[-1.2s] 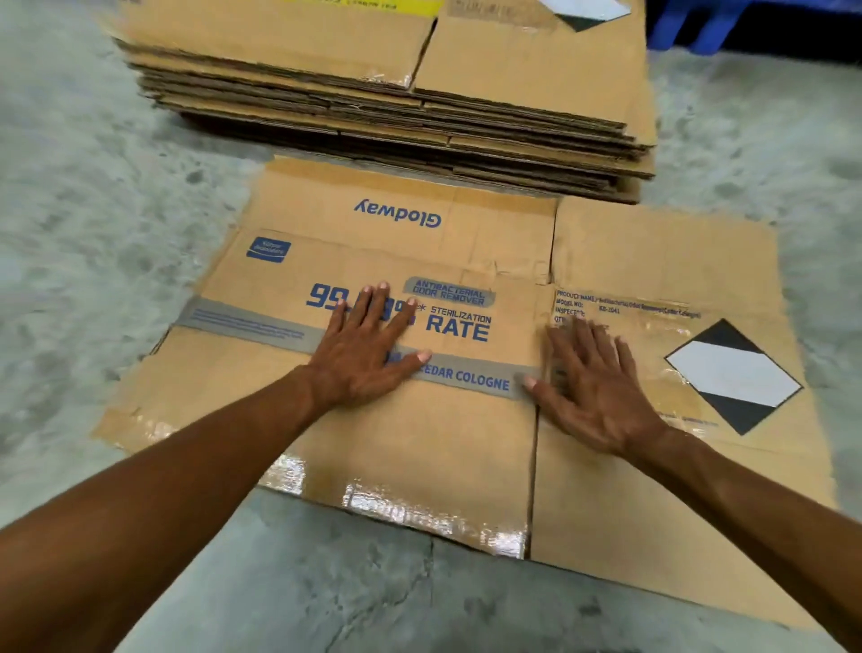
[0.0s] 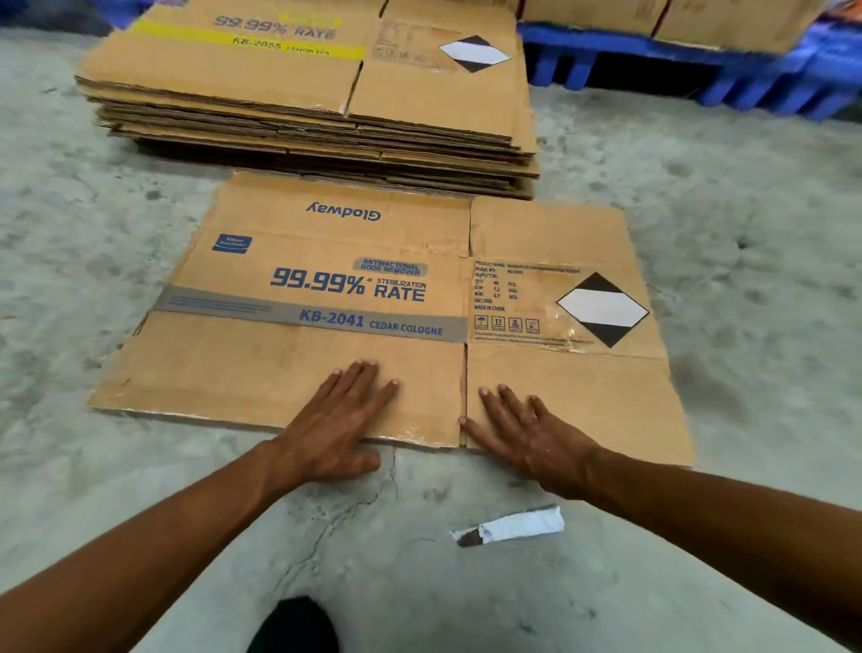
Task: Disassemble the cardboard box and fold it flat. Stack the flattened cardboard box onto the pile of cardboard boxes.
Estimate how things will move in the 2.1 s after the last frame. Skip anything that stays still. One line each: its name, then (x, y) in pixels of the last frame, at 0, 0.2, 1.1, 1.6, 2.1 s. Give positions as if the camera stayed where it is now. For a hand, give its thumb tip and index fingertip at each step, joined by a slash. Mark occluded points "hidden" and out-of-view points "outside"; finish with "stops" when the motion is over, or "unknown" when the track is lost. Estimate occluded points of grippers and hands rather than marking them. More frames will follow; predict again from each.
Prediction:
flattened cardboard box with grey stripe: (411, 312) (409, 312) outside outside (306, 3)
left hand: (381, 451)/(398, 371) (330, 430)/(382, 363) outside outside (230, 58)/(264, 42)
right hand: (523, 455)/(464, 412) (542, 436)/(472, 385) outside outside (398, 63)/(378, 43)

